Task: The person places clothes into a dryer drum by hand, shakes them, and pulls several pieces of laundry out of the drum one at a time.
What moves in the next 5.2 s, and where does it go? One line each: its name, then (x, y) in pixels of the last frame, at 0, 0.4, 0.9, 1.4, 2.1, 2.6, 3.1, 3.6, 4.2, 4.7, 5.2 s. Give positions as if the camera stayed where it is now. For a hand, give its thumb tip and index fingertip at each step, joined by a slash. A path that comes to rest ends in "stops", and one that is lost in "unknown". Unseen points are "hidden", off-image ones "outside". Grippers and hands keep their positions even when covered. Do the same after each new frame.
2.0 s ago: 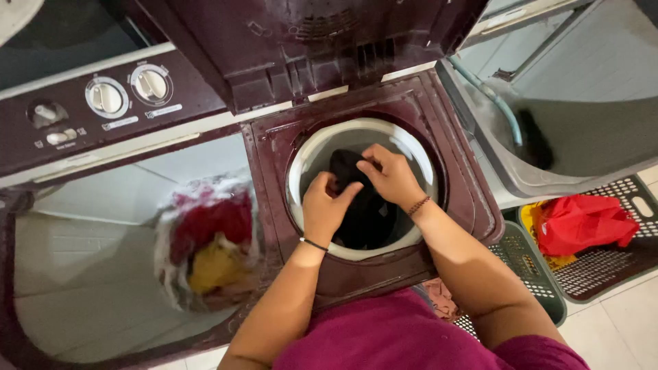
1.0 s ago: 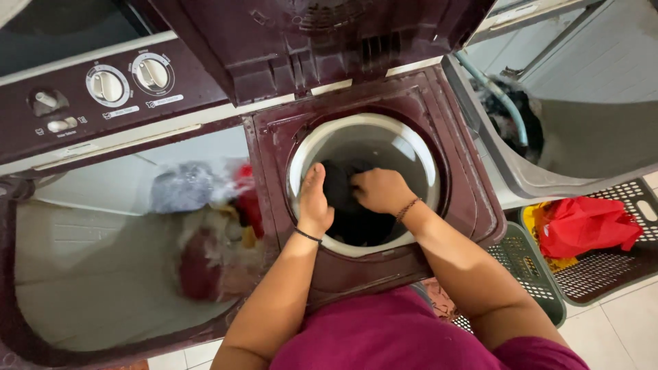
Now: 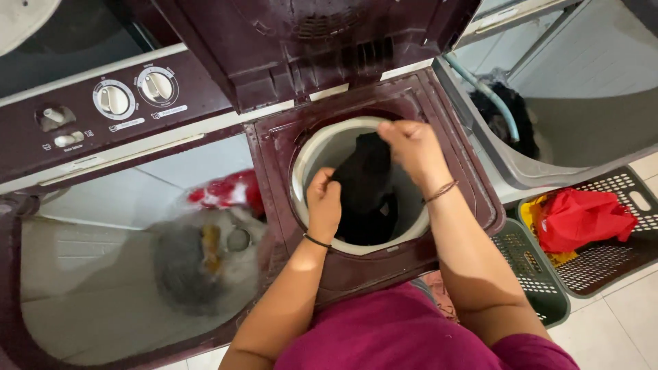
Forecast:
black garment: (363, 177) (350, 186) (363, 174) (344, 195) (338, 194) (362, 171) (346, 200) (348, 194) (350, 201) (347, 203) (356, 176)
left hand: (337, 182)/(342, 176) (330, 172)/(338, 174) (339, 172)/(338, 169) (323, 172)/(334, 175) (317, 196)/(307, 166) (342, 188)/(333, 179) (334, 180)/(329, 173) (316, 169)/(314, 165) (337, 176)/(334, 174) (331, 173)/(330, 173) (366, 204)/(341, 156)
right hand: (384, 128)/(390, 148) (355, 167)/(362, 161) (391, 138)/(392, 133) (344, 180)/(344, 171) (345, 185)/(345, 177) (408, 132)/(409, 131) (347, 177)/(348, 170) (369, 163)/(369, 159) (354, 180)/(353, 182) (358, 193)/(351, 189) (362, 165)/(361, 154)

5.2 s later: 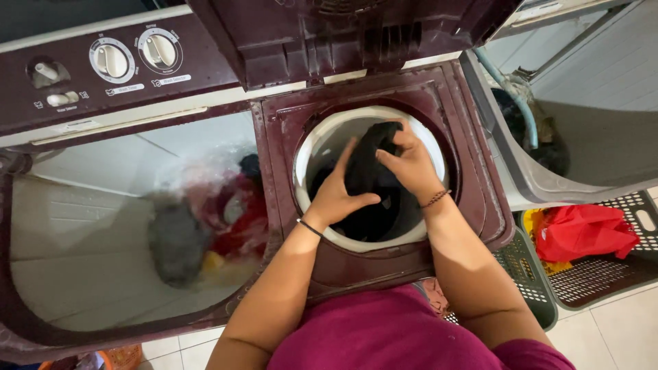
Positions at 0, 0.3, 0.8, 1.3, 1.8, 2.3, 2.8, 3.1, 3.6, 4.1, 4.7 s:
black garment: (368, 166) (379, 154) (365, 195) (359, 200) (342, 184) (362, 177) (356, 180) (349, 186) (358, 171) (358, 148) (342, 156)
left hand: (375, 197)/(355, 143) (348, 174)/(341, 162) (359, 172)/(356, 167) (341, 166)/(345, 168) (310, 158)/(320, 152) (346, 169)/(339, 153) (328, 164)/(329, 155) (325, 158)/(320, 155) (344, 175)/(345, 164) (373, 205)/(359, 167) (334, 158)/(334, 143)
right hand: (376, 155)/(376, 143) (424, 122)/(431, 126) (362, 156)/(368, 150) (353, 171)/(353, 159) (345, 180)/(343, 162) (380, 150)/(378, 143) (381, 151)/(372, 138) (353, 175)/(348, 147) (378, 157)/(367, 129) (387, 141)/(375, 141) (362, 163)/(365, 165)

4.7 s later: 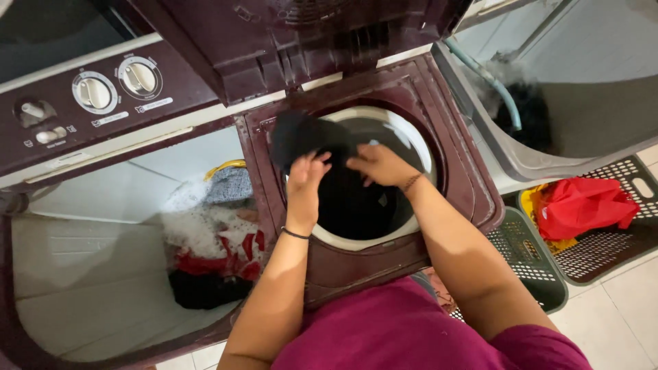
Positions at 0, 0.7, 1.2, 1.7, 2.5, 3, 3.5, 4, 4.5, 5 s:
black garment: (327, 159) (327, 174) (356, 157) (339, 161) (368, 138) (334, 154) (321, 168) (354, 158) (348, 162) (317, 163)
left hand: (317, 162)/(318, 148) (290, 161)/(298, 149) (330, 175)/(315, 161) (306, 164)/(303, 159) (387, 173)/(359, 159) (292, 156)/(295, 141) (293, 155)/(297, 152) (318, 156)/(311, 163) (287, 153)/(297, 148) (265, 176)/(280, 143)
right hand: (349, 163)/(353, 165) (355, 204)/(356, 169) (395, 118)/(384, 111) (376, 128)/(372, 125) (384, 93)/(385, 73) (351, 150)/(350, 97) (335, 183)/(336, 161) (374, 113)/(363, 105) (380, 99)/(380, 95) (347, 167)/(334, 140)

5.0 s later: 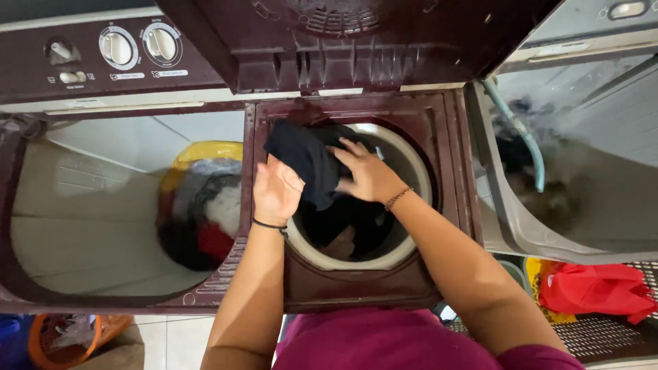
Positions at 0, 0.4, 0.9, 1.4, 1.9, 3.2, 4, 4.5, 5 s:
black garment: (314, 166) (314, 165) (361, 144) (345, 150) (330, 181) (346, 187) (326, 183) (347, 192) (330, 186)
left hand: (256, 165)/(283, 136) (225, 171)/(269, 152) (356, 201)/(338, 170) (281, 159)/(290, 149) (293, 161)/(303, 158) (312, 174)/(313, 156) (292, 165)/(288, 148) (347, 177)/(333, 166) (311, 157)/(318, 162)
right hand: (343, 179)/(338, 149) (335, 185)/(339, 150) (388, 121)/(374, 121) (400, 115)/(419, 110) (348, 165)/(351, 158) (363, 147)/(365, 144) (348, 187)/(351, 185) (344, 164)/(353, 166) (338, 187)/(350, 168)

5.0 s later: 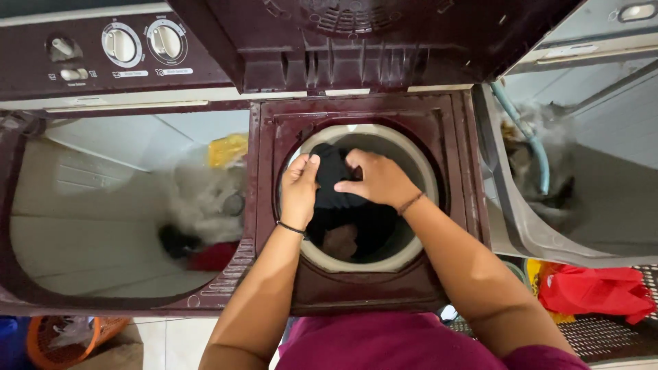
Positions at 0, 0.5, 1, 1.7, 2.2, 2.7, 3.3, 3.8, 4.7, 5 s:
black garment: (332, 187) (358, 173) (337, 190) (342, 186) (351, 194) (345, 189) (332, 203) (335, 189) (347, 189) (343, 187)
left hand: (313, 157)/(320, 163) (329, 177)/(326, 169) (320, 163)/(327, 163) (316, 159)/(321, 155) (347, 175)/(343, 173) (319, 153)/(319, 154) (317, 161)/(319, 165) (320, 153)/(321, 159) (343, 172)/(334, 163) (331, 175)/(329, 178)
right hand: (341, 188)/(352, 169) (386, 132)/(382, 136) (352, 175)/(341, 166) (361, 161)/(362, 162) (359, 156)/(356, 158) (361, 161)/(358, 150) (333, 177)/(334, 175) (359, 180)/(358, 183) (366, 154)/(366, 156) (362, 155)/(360, 156)

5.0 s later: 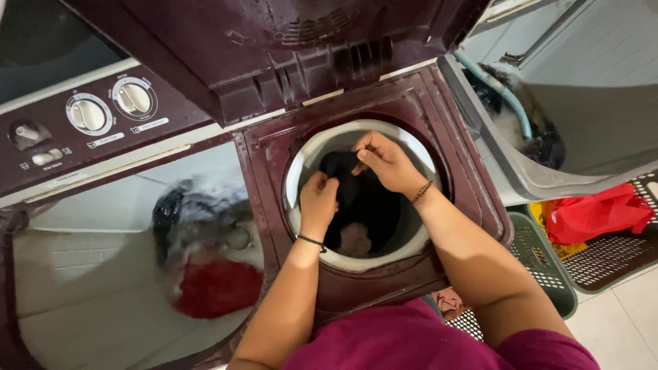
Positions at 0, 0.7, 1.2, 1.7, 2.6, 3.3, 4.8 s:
left hand: (334, 180)/(333, 183) (318, 175)/(310, 165) (324, 181)/(317, 165) (341, 178)/(319, 164) (316, 168)/(317, 168) (317, 167)/(317, 165) (323, 173)/(323, 170)
right hand: (360, 152)/(358, 153) (358, 153)/(357, 147) (347, 176)/(347, 169) (363, 159)/(361, 152) (379, 133)/(381, 120) (368, 148)/(372, 142) (349, 171)/(346, 165)

